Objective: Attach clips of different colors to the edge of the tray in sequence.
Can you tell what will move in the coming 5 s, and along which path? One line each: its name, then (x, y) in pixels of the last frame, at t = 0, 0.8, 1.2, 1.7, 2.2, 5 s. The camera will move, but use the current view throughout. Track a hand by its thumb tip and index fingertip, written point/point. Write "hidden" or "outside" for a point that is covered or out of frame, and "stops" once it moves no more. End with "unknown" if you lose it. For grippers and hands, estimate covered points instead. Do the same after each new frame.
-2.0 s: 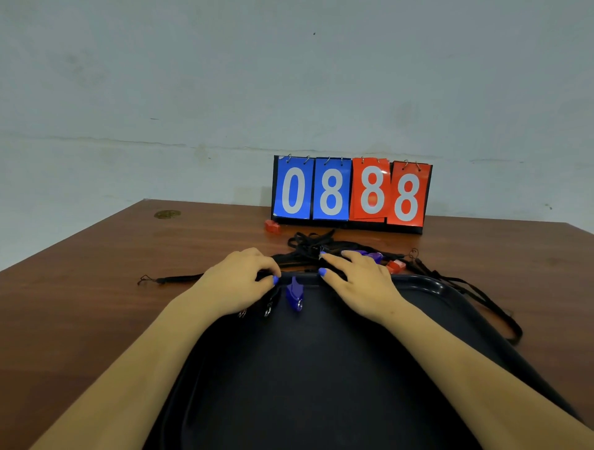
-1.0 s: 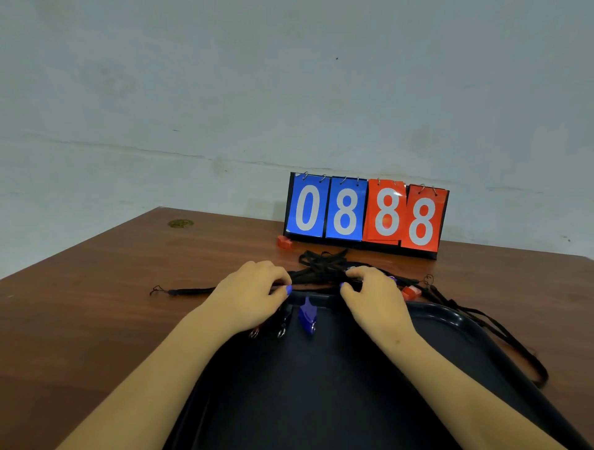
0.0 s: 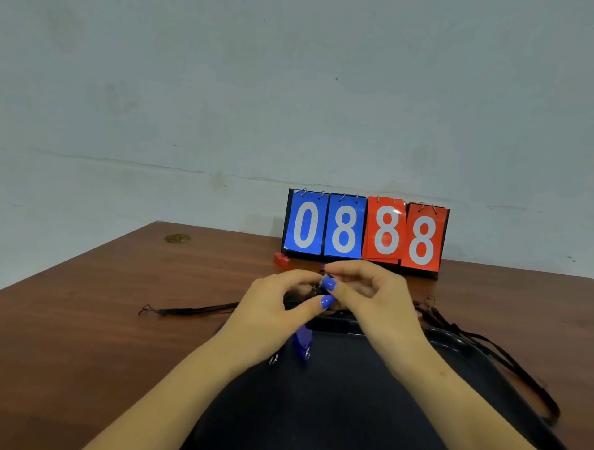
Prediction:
black whistle: (321, 288) (340, 284) (336, 345) (332, 341) (328, 339) hidden
red whistle: (281, 259) (281, 259) (281, 259) (281, 259) (281, 259) (354, 289)
left hand: (331, 296)/(336, 270) (300, 272)/(310, 263) (275, 292)/(278, 311) (277, 295)/(272, 313) (277, 296)/(271, 314) (341, 272)/(359, 271)
right hand: (326, 278)/(324, 261) (326, 297)/(333, 247) (327, 354)/(319, 313) (320, 347)/(318, 305) (319, 347)/(314, 304) (365, 317)/(347, 248)

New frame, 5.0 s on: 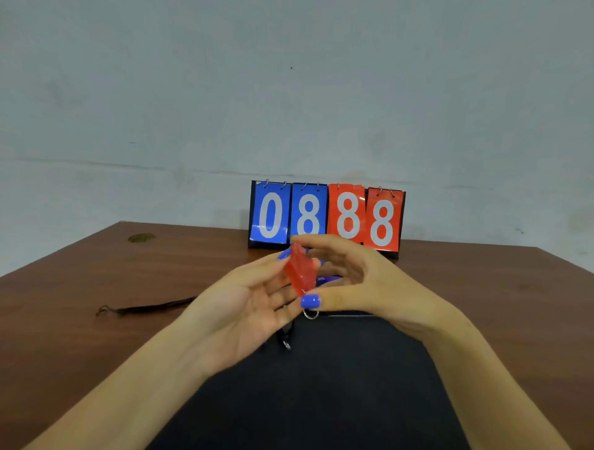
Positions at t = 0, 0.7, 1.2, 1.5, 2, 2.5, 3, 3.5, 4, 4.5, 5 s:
red whistle: (302, 272) (338, 283) (317, 312) (312, 322) stops
red whistle: (362, 295) (362, 295) (362, 295) (362, 295) (362, 295) (362, 295) (362, 295) (362, 295) (354, 296) (359, 288) (337, 296)
left hand: (289, 257)/(308, 255) (256, 269)/(262, 270) (252, 282)/(261, 273) (247, 281)/(255, 277) (236, 289)/(247, 287) (239, 291)/(249, 292) (241, 290)/(249, 293) (242, 293)/(250, 293) (243, 292)/(250, 295) (243, 290)/(251, 291) (241, 292)/(249, 297)
right hand: (299, 296)/(286, 234) (329, 301)/(329, 263) (313, 325)/(310, 294) (309, 331)/(306, 307) (315, 326)/(305, 301) (310, 325)/(304, 301) (386, 282)/(382, 273) (374, 269)/(383, 263) (360, 285)/(363, 276) (358, 284)/(357, 267) (347, 296)/(342, 282)

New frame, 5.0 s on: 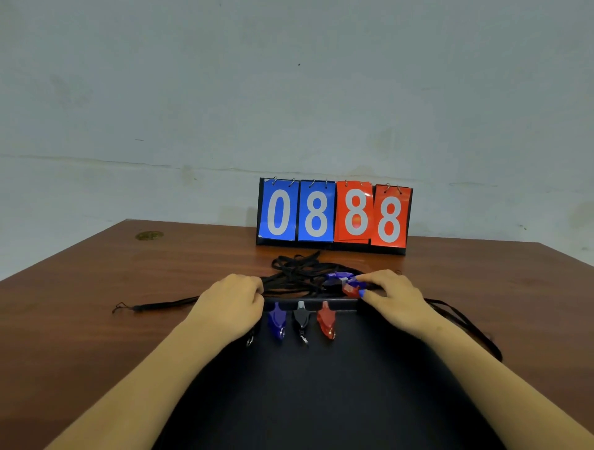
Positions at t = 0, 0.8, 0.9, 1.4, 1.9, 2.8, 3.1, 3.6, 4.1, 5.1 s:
red whistle: (353, 290) (348, 292) (346, 291) hidden hidden (365, 320) (361, 326) (358, 323) (350, 317) (349, 318)
left hand: (255, 288)/(263, 292) (256, 288)/(263, 292) (257, 288)/(264, 292) (257, 285)/(265, 277) (260, 287)/(265, 281) (261, 289)/(266, 286) (259, 290)/(261, 296) (262, 290)/(259, 299) (263, 290)/(262, 297) (263, 287)/(264, 292)
right hand: (359, 291)/(353, 277) (356, 292)/(357, 285) (361, 289)/(357, 280) (339, 291)/(333, 276) (354, 285)/(345, 278) (346, 294)/(344, 300) (348, 292)/(351, 303) (346, 331)/(341, 301) (341, 325)/(335, 294) (355, 283)/(366, 263)

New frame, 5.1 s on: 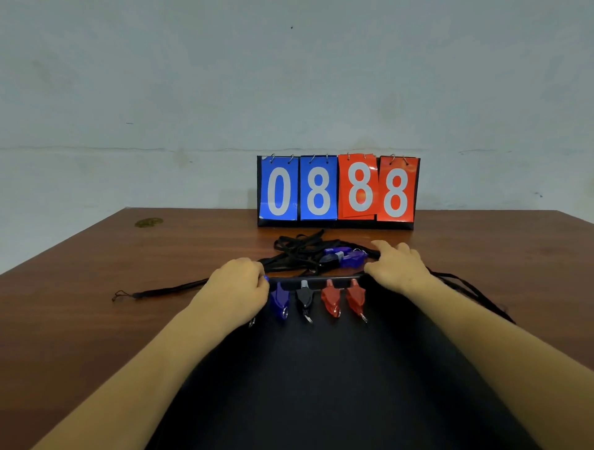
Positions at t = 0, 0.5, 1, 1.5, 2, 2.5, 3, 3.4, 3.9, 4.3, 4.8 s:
blue whistle: (353, 259) (354, 260) (394, 246) (393, 293) (395, 301) (385, 301) stops
right hand: (361, 262)/(373, 241) (355, 261)/(358, 250) (383, 246)/(398, 250) (384, 295)/(400, 288) (391, 289)/(394, 290) (382, 289)/(387, 291) (380, 287)/(383, 290) (384, 274)/(387, 282) (369, 252)/(352, 249) (334, 255)/(319, 248) (335, 265)/(332, 254)

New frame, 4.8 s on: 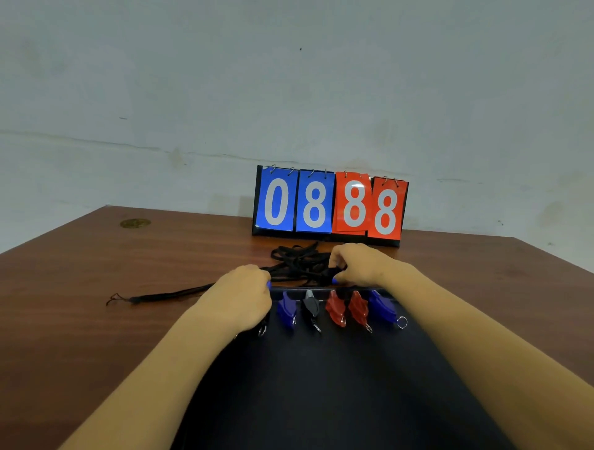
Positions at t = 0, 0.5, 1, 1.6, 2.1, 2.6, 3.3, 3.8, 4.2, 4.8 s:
black whistle: (334, 275) (395, 265) (428, 308) (412, 311) (408, 309) (405, 307) (402, 301) (402, 301) (403, 308) (398, 307)
left hand: (263, 280)/(266, 288) (264, 278)/(263, 289) (265, 278)/(269, 284) (264, 281)/(266, 287) (269, 275)/(265, 290) (268, 275)/(265, 288) (270, 276)/(269, 288) (276, 276)/(273, 294) (279, 275)/(273, 295) (280, 271)/(272, 295)
right hand: (333, 277)/(330, 265) (399, 269)/(388, 259) (439, 310)/(413, 304) (410, 293)/(415, 292) (405, 308)/(406, 305) (401, 304)/(403, 305) (385, 314)/(363, 283) (378, 309)/(364, 284) (401, 298)/(412, 304) (392, 292)/(405, 308)

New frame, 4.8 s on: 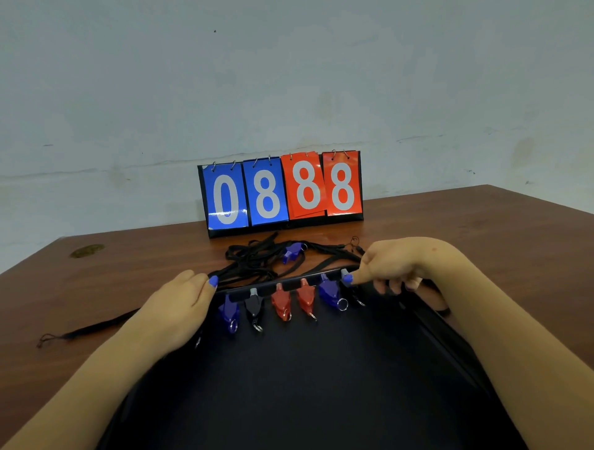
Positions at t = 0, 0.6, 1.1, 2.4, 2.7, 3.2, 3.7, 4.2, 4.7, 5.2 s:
blue whistle: (293, 251) (293, 251) (291, 253) (378, 283) (378, 286) (378, 288) (374, 286) stops
right hand: (340, 272)/(361, 285) (306, 247)/(301, 234) (295, 253)/(287, 239) (357, 272)/(370, 268) (366, 248)/(373, 264) (369, 277)/(373, 275) (369, 273)/(366, 265) (384, 256)/(391, 257) (396, 255)/(387, 259) (373, 256)/(369, 259)

